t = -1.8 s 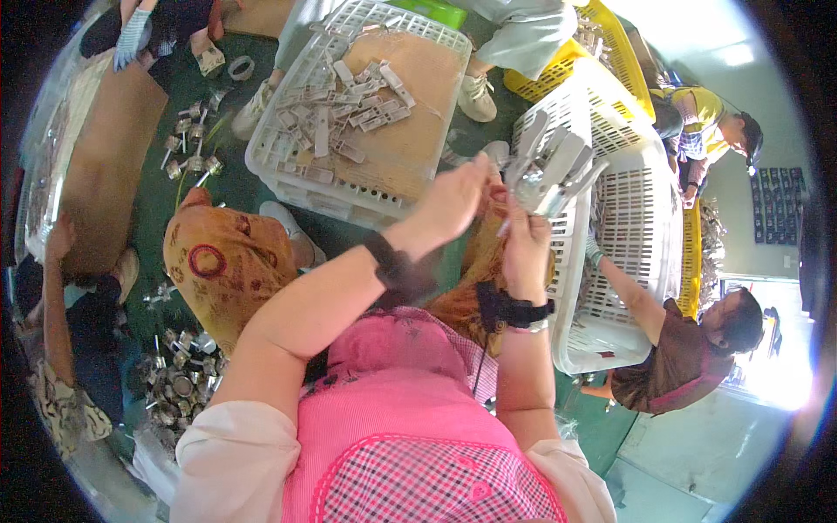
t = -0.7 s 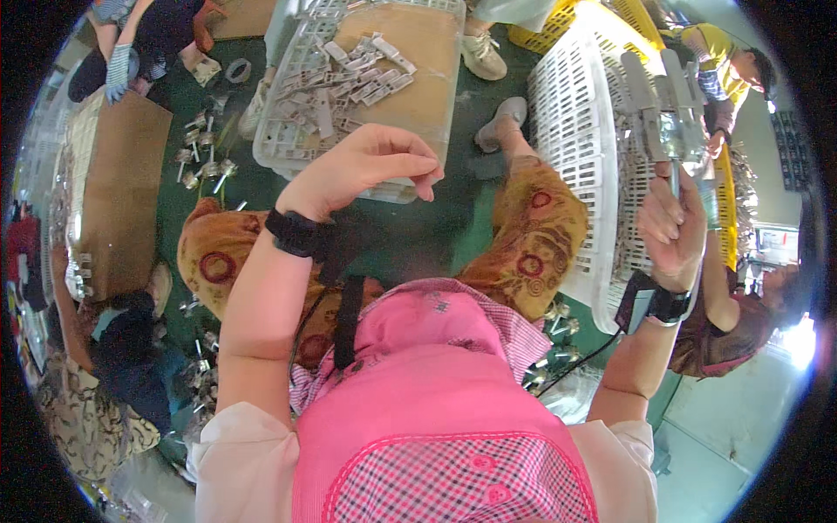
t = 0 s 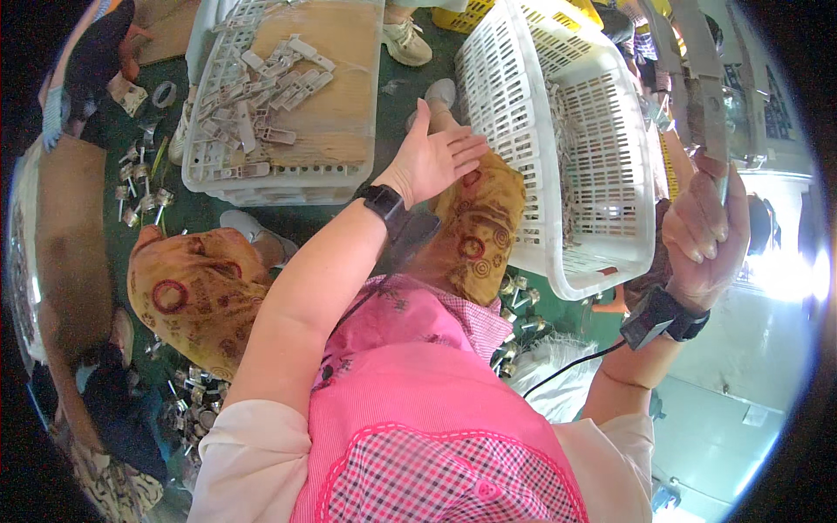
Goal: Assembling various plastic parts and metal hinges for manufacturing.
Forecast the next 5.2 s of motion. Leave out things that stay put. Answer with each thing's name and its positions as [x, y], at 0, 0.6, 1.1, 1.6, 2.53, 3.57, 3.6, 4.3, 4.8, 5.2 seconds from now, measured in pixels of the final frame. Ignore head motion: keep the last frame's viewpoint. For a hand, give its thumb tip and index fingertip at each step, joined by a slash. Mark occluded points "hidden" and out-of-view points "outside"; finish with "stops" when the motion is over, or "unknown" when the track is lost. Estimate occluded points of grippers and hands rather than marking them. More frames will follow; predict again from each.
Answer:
round metal fixture with shaft and gray plastic prongs: [709, 98] [723, 101] [749, 116] [731, 113] [605, 119] [529, 103] [526, 103] [464, 84] [429, 87] [433, 100]
strip of clear tape: hidden hidden hidden hidden [462, 125] [442, 111] [442, 111] [422, 93] [389, 88] [389, 101]
left hand: [420, 99]/[477, 133] [414, 93]/[497, 134] [485, 107]/[554, 151] [460, 97]/[512, 128] [323, 115]/[331, 118] [352, 113]/[363, 113] [352, 113]/[363, 113] [424, 114]/[427, 108] [416, 117]/[415, 113] [424, 151]/[426, 126]
right hand: [723, 160]/[714, 161] [739, 172]/[728, 167] [754, 184]/[743, 180] [742, 176]/[732, 172] [616, 163]/[607, 164] [533, 141]/[508, 146] [531, 140]/[507, 146] [466, 124]/[477, 128] [438, 131]/[449, 120] [440, 154]/[451, 146]

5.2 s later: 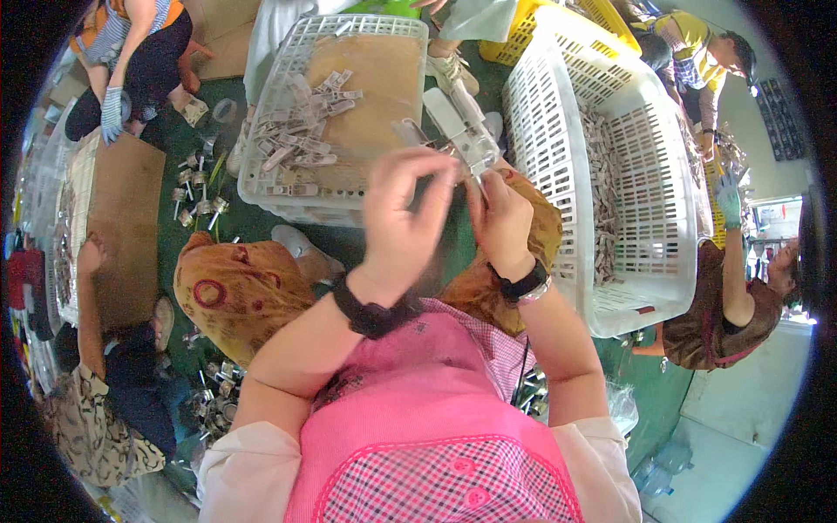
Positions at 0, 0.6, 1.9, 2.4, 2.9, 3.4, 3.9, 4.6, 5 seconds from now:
round metal fixture with shaft and gray plastic prongs: [463, 133] [416, 153] [420, 155] [436, 166] [392, 170] [427, 209] [437, 216] [453, 188] [455, 174]
strip of clear tape: [413, 135] [476, 174] [469, 177] hidden hidden hidden hidden hidden hidden
left hand: [446, 181]/[447, 158] [432, 193]/[421, 143] [432, 188]/[436, 176] [441, 216]/[434, 173] [414, 238]/[397, 149] [431, 275]/[436, 157] [435, 258]/[448, 171] [448, 219]/[438, 164] [443, 242]/[407, 151]
right hand: [469, 185]/[480, 177] [473, 207]/[490, 183] [470, 185]/[479, 183] [478, 198]/[445, 166] [424, 223]/[457, 160] [420, 271]/[434, 166] [412, 257]/[444, 168] [454, 240]/[430, 188] [456, 218]/[423, 171]

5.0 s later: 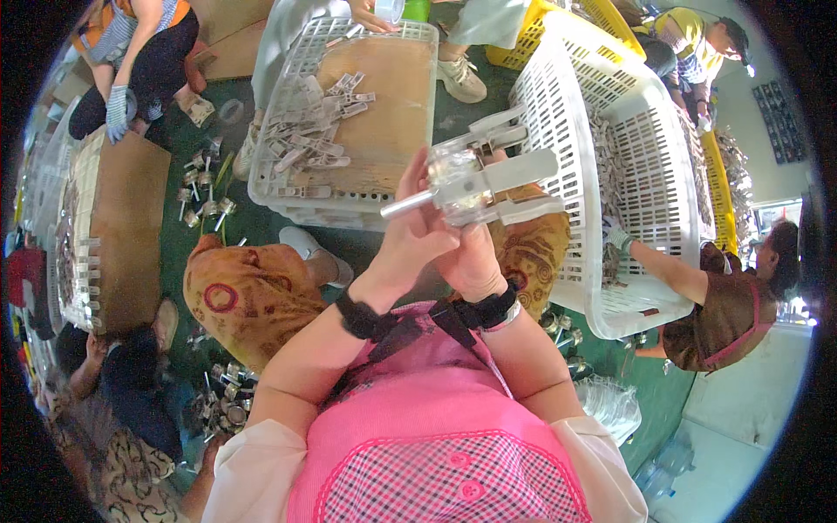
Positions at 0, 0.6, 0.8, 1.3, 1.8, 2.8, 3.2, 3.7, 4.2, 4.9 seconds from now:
round metal fixture with shaft and gray plastic prongs: [473, 179] [422, 190] [431, 207] [437, 217] [428, 219] [423, 216] [421, 213] [426, 212] [410, 190] [402, 169]
left hand: [463, 245]/[425, 155] [405, 196]/[398, 148] [429, 223]/[409, 150] [444, 251]/[428, 158] [440, 252]/[413, 155] [432, 242]/[400, 159] [433, 245]/[397, 157] [437, 248]/[405, 149] [429, 221]/[384, 127] [398, 182]/[383, 128]
right hand: [476, 222]/[440, 175] [503, 242]/[517, 207] [462, 247]/[476, 205] [472, 255]/[487, 216] [461, 257]/[475, 212] [453, 243]/[467, 204] [456, 242]/[469, 203] [460, 240]/[473, 195] [454, 220]/[468, 176] [467, 200]/[487, 164]

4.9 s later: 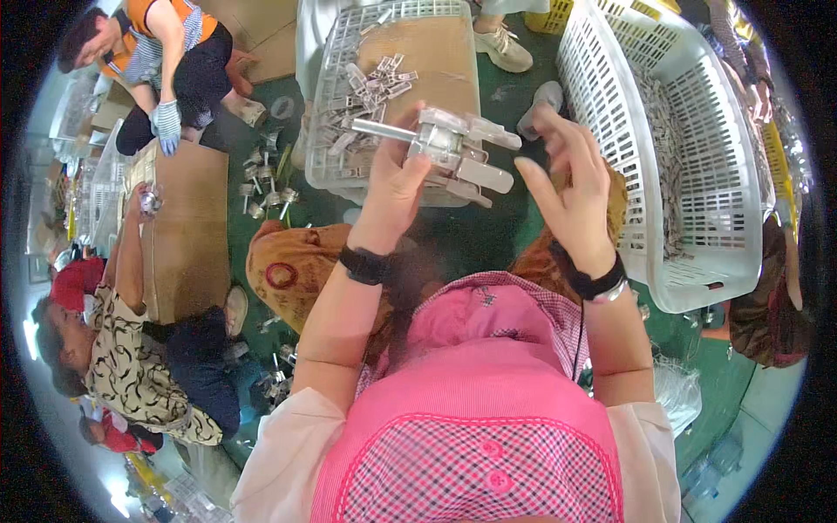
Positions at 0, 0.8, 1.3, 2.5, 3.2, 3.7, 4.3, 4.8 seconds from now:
round metal fixture with shaft and gray plastic prongs: [450, 146] [459, 168] [457, 170] [488, 181] [503, 199] [504, 208] [494, 201] [484, 196]
left hand: [445, 158]/[429, 109] [406, 125]/[447, 121] [406, 131]/[442, 119] [502, 245]/[470, 135] [491, 262]/[489, 158] [476, 256]/[489, 174] [480, 261]/[485, 155] [481, 258]/[473, 154]
right hand: [516, 171]/[531, 133] [482, 211]/[495, 182] [482, 215]/[495, 184] [523, 244]/[529, 141] [511, 239]/[517, 172] [504, 249]/[516, 177] [495, 249]/[507, 174] [475, 253]/[516, 162]

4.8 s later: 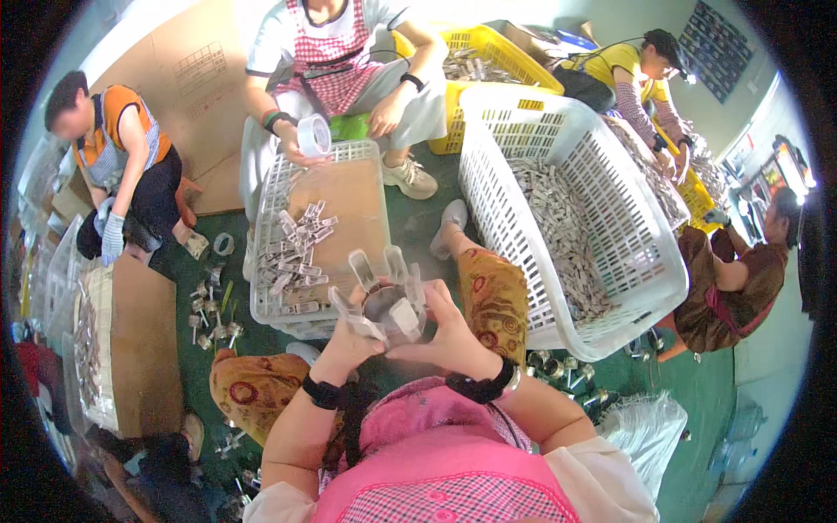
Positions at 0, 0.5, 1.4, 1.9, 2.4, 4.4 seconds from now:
round metal fixture with shaft and gray plastic prongs: [390, 305] [403, 285] hidden hidden hidden hidden
left hand: [394, 350]/[379, 275] [413, 332]/[407, 264] [384, 272]/[374, 255] [306, 194]/[312, 202] [307, 190]/[329, 196] [352, 231]/[355, 234]
right hand: [392, 350]/[410, 274] [395, 334]/[403, 264] [416, 151]/[415, 145] [386, 188]/[382, 182] [393, 190]/[389, 186] [408, 180]/[407, 179]

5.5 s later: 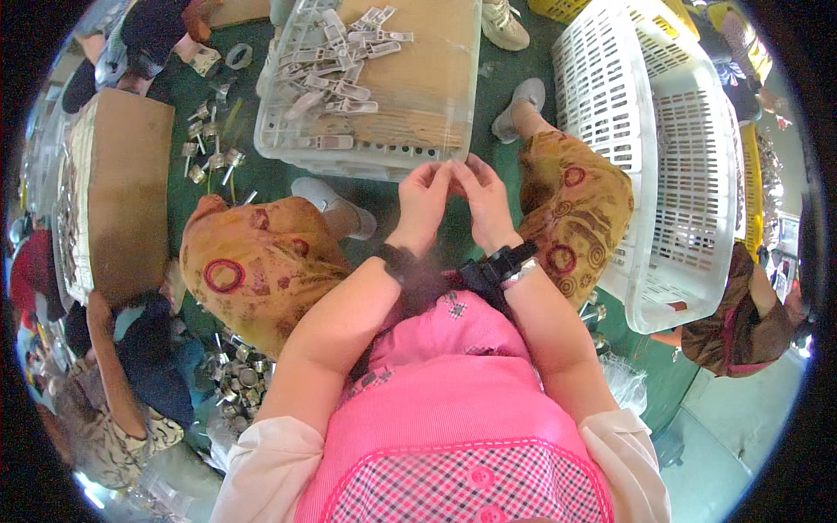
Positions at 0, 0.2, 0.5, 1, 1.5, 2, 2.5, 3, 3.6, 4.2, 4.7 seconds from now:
strip of clear tape: [455, 98] [457, 104] [455, 103] [454, 103] [456, 100] [459, 88] [460, 87] [458, 71] [447, 72] [460, 97] [455, 110]
flat gray plastic latch piece: hidden hidden hidden hidden hidden hidden hidden hidden [384, 104] [468, 90] [466, 134]
left hand: [450, 165]/[457, 170] [449, 176]/[455, 180] [446, 174]/[451, 176] [446, 171]/[452, 175] [445, 169]/[453, 173] [443, 176]/[449, 181] [456, 168]/[463, 181] [471, 171]/[473, 181] [460, 170]/[463, 178] [454, 170]/[462, 177] [452, 171]/[459, 180]
right hand: [459, 162]/[458, 155] [456, 166]/[456, 160] [451, 163]/[456, 159] [450, 162]/[459, 160] [450, 160]/[460, 158] [450, 165]/[459, 160] [490, 129]/[513, 116] [360, 114]/[384, 94] [366, 116]/[391, 105] [492, 96]/[490, 94] [490, 134]/[486, 133]

